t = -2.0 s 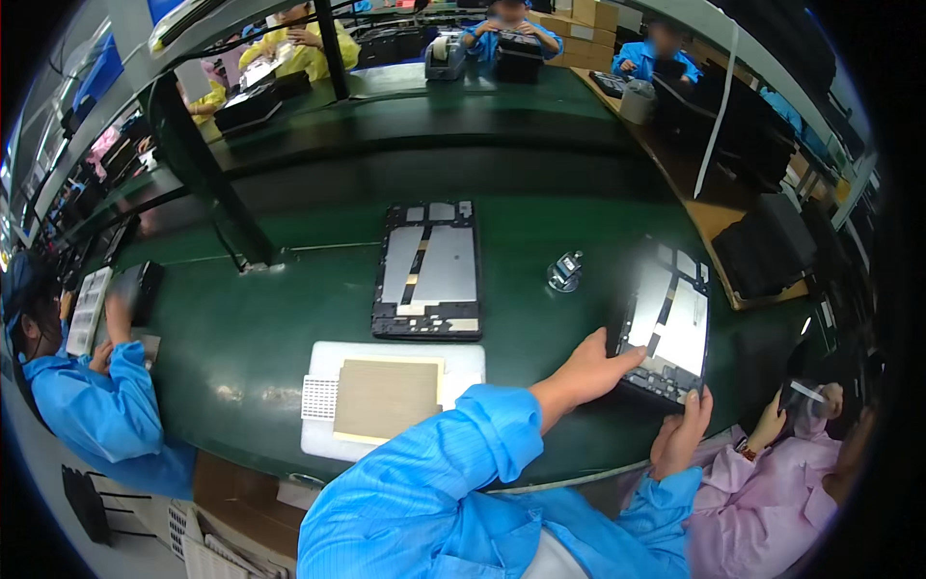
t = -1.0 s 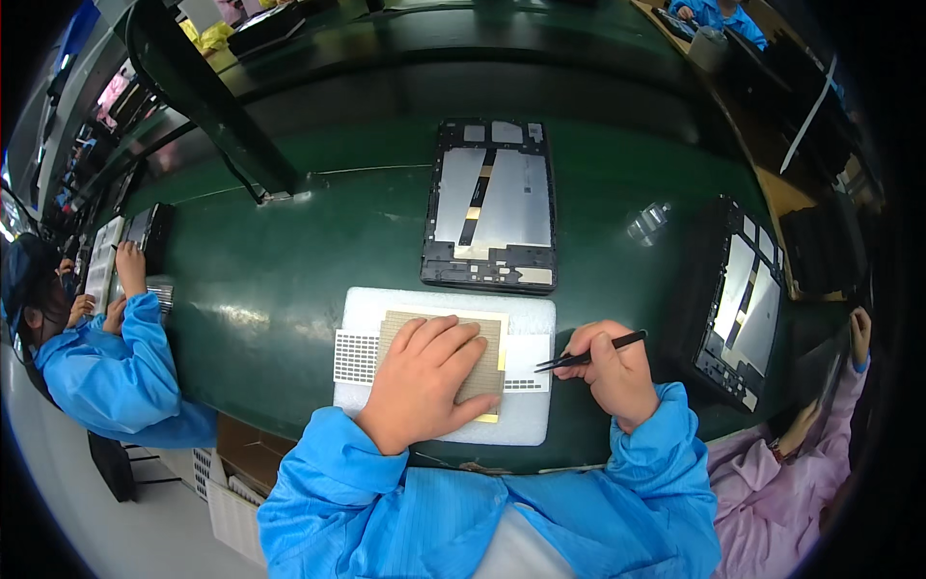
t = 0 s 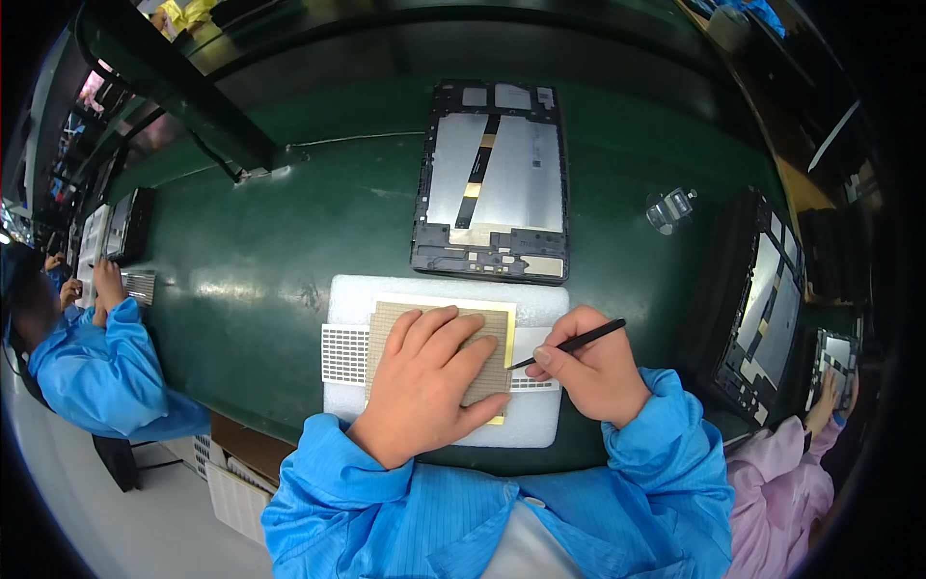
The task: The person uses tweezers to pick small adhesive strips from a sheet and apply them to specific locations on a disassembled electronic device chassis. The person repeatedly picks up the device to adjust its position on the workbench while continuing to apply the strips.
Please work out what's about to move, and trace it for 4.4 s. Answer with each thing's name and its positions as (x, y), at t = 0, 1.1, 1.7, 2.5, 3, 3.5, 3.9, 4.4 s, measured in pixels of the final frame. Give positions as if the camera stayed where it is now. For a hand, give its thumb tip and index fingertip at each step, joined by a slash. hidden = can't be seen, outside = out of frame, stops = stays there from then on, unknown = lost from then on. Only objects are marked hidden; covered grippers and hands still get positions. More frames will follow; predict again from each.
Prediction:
black tweezers: (569, 345) (541, 259) (570, 350) (571, 247) (576, 259) (603, 366) (613, 357) (569, 262)
left hand: (496, 397)/(490, 345) (466, 318)/(463, 264) (465, 320)/(468, 270) (468, 318)/(467, 271) (467, 322)/(466, 270) (508, 376)/(517, 334) (512, 374)/(519, 335) (479, 330)/(478, 290)
right hand: (539, 353)/(550, 343) (501, 267)/(512, 257) (539, 363)/(552, 352) (530, 251)/(544, 249) (534, 265)/(548, 259) (571, 378)/(583, 367) (586, 363)/(599, 354) (521, 268)/(537, 262)

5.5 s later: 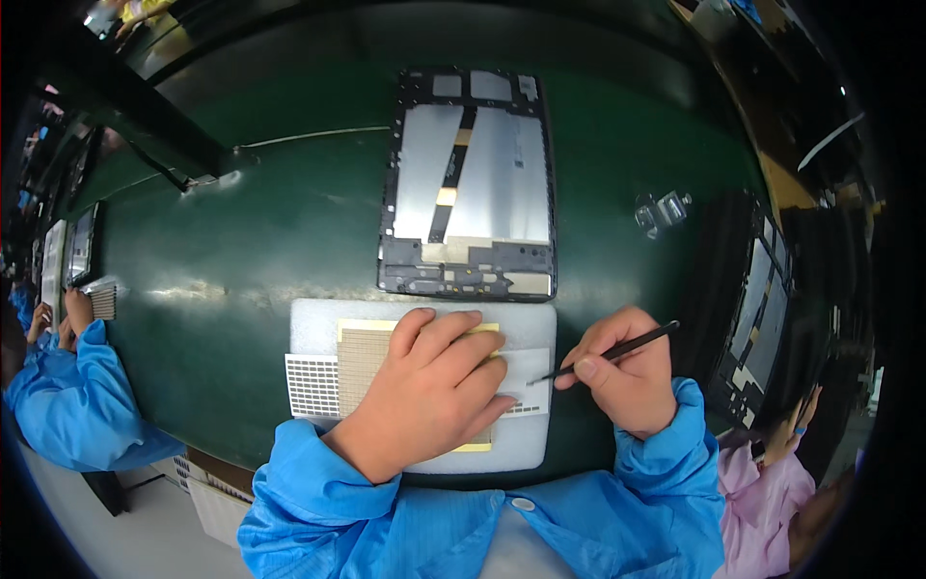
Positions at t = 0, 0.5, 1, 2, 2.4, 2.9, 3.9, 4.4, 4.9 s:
black tweezers: (608, 353) (553, 275) (657, 241) hidden hidden hidden hidden (642, 211) (668, 217)
black and silver tablet chassis: (469, 181) (469, 181) (469, 181) (179, 340) (162, 305) (162, 316) stops
black and silver tablet chassis: (761, 311) (761, 311) (761, 311) (761, 311) (761, 311) (744, 320) (505, 157) (502, 149) (496, 156)
stack of tablet chassis: (745, 314) (745, 314) (745, 314) (745, 314) (745, 314) (733, 318) (498, 168) stops
left hand: (495, 402)/(497, 365) (462, 351)/(459, 308) (448, 329)/(424, 263) (175, 379)/(182, 372) (147, 349)/(155, 365) (698, 331)/(657, 293) (391, 234)/(410, 205) (370, 223)/(398, 211) (405, 234)/(380, 183)
right hand: (577, 359)/(589, 352) (499, 287)/(516, 277) (589, 216)/(586, 211) (710, 427)/(725, 423) (785, 386)/(786, 379) (740, 385)/(741, 360) (567, 233)/(581, 203) (583, 224)/(603, 175) (684, 222)/(707, 195)

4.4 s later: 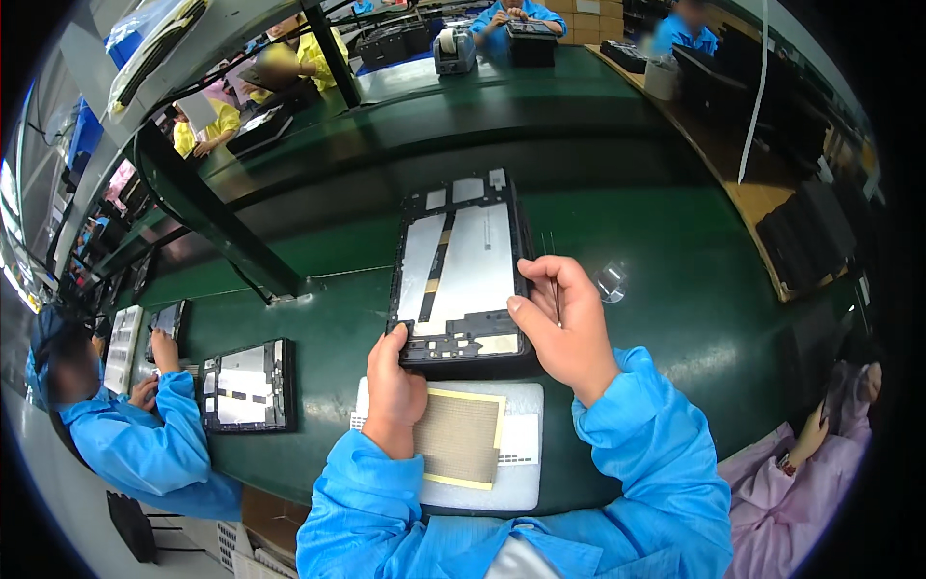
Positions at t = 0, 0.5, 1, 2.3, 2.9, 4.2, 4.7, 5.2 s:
black tweezers: (554, 285) (601, 282) (633, 280) (630, 304) (633, 288) (581, 410) (618, 394) (593, 417)
tan adhesive strip sheet with yellow border: (456, 439) (456, 439) (456, 439) (456, 439) (456, 439) (448, 429) (463, 421) (465, 419)
left hand: (398, 325)/(416, 318) (419, 330)/(404, 301) (420, 336)/(402, 304) (410, 336)/(400, 307) (410, 339)/(400, 306) (485, 510)/(493, 460) (510, 499)/(517, 451) (528, 476)/(531, 434)
right hand: (511, 303)/(524, 271) (632, 281)/(649, 252) (607, 293)/(621, 263) (604, 303)/(619, 277) (609, 300)/(622, 268) (574, 420)/(569, 408) (588, 404)/(596, 395) (568, 433)/(574, 422)

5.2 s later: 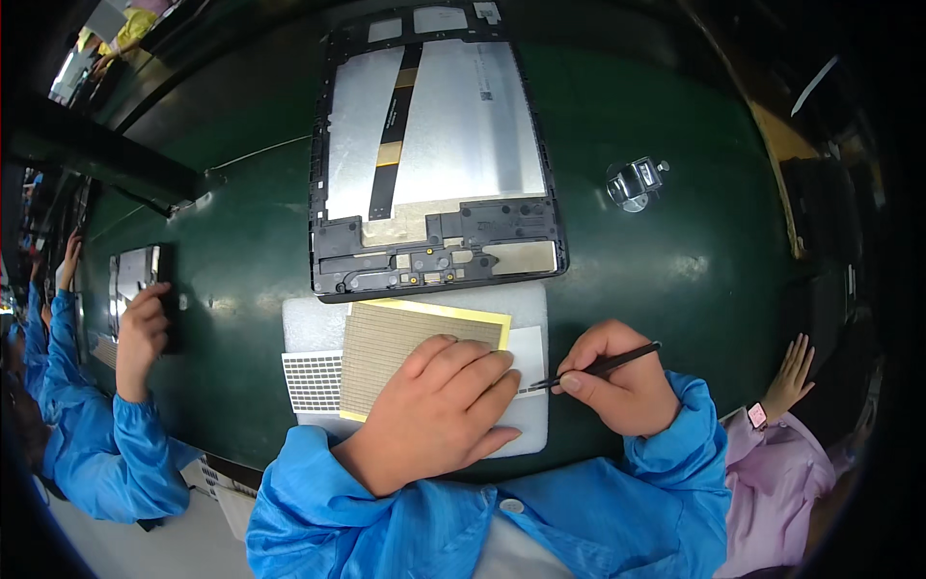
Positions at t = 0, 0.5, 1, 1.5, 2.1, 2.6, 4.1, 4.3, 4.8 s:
black tweezers: (598, 366) (608, 360) (609, 374) (668, 338) (566, 253) (567, 258) (595, 354) (627, 319) (575, 275)
left hand: (509, 434)/(513, 381) (508, 432)/(515, 379) (506, 433)/(516, 379) (491, 428)/(495, 383) (444, 332)/(432, 285) (441, 325)/(438, 285) (471, 375)/(472, 362) stops
right hand: (563, 383)/(573, 369) (575, 373)/(587, 362) (567, 391)/(576, 377) (627, 347)/(655, 326) (491, 276)/(508, 261) (496, 283)/(509, 265) (557, 368)/(574, 354) (565, 335)/(599, 315) unknown

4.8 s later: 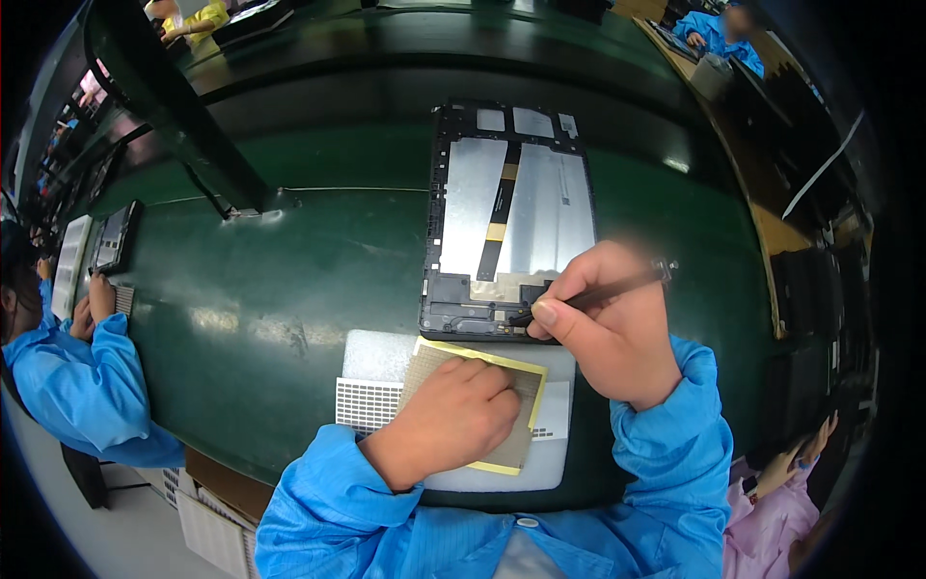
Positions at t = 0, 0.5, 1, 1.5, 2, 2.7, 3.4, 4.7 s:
black tweezers: (617, 333) (584, 304) (645, 404) (584, 421) (613, 405) (622, 301) hidden (591, 419)
black and silver tablet chassis: (511, 217) (511, 217) (511, 217) (511, 217) (511, 217) (511, 217) (499, 212) (230, 341)
left hand: (508, 417)/(507, 407) (507, 416)/(504, 407) (481, 385)/(489, 339) (505, 442)/(511, 422) (504, 440)/(509, 423) (495, 412)/(491, 412) (427, 321)/(414, 271) (514, 459)/(522, 417)

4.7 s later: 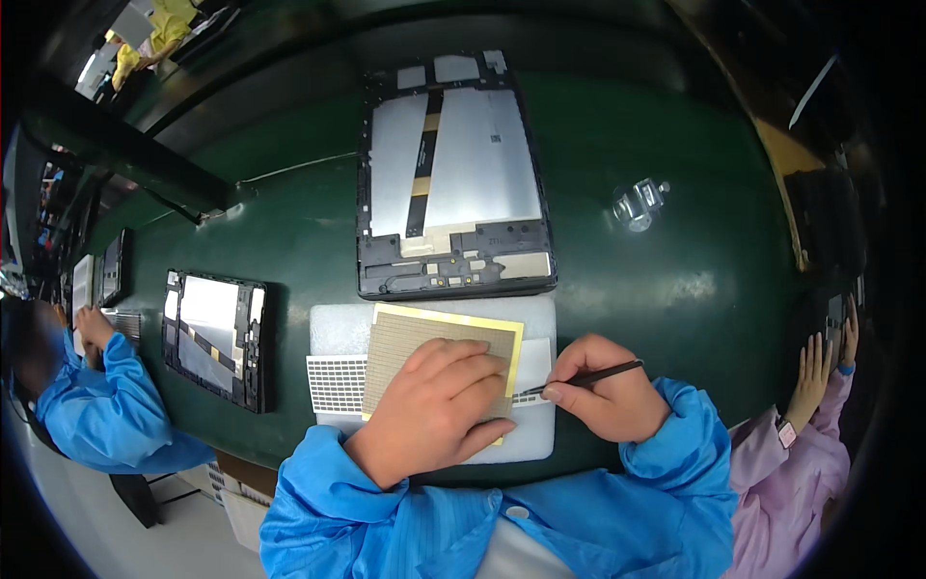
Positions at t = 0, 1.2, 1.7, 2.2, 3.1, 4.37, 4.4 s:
black tweezers: (584, 379) (593, 385) (603, 366) (597, 377) (552, 254) (583, 376) (582, 377)
left hand: (501, 426)/(504, 380) (508, 439)/(516, 374) (510, 439)/(517, 372) (509, 437)/(514, 373) (454, 332)/(448, 293) (469, 341)/(459, 286) (469, 341)/(459, 285)
right hand: (550, 397)/(558, 382) (557, 399)/(570, 382) (571, 378)/(586, 368) (568, 385)/(583, 377) (495, 267)/(519, 260) (548, 389)/(562, 374) (547, 390)/(561, 374)

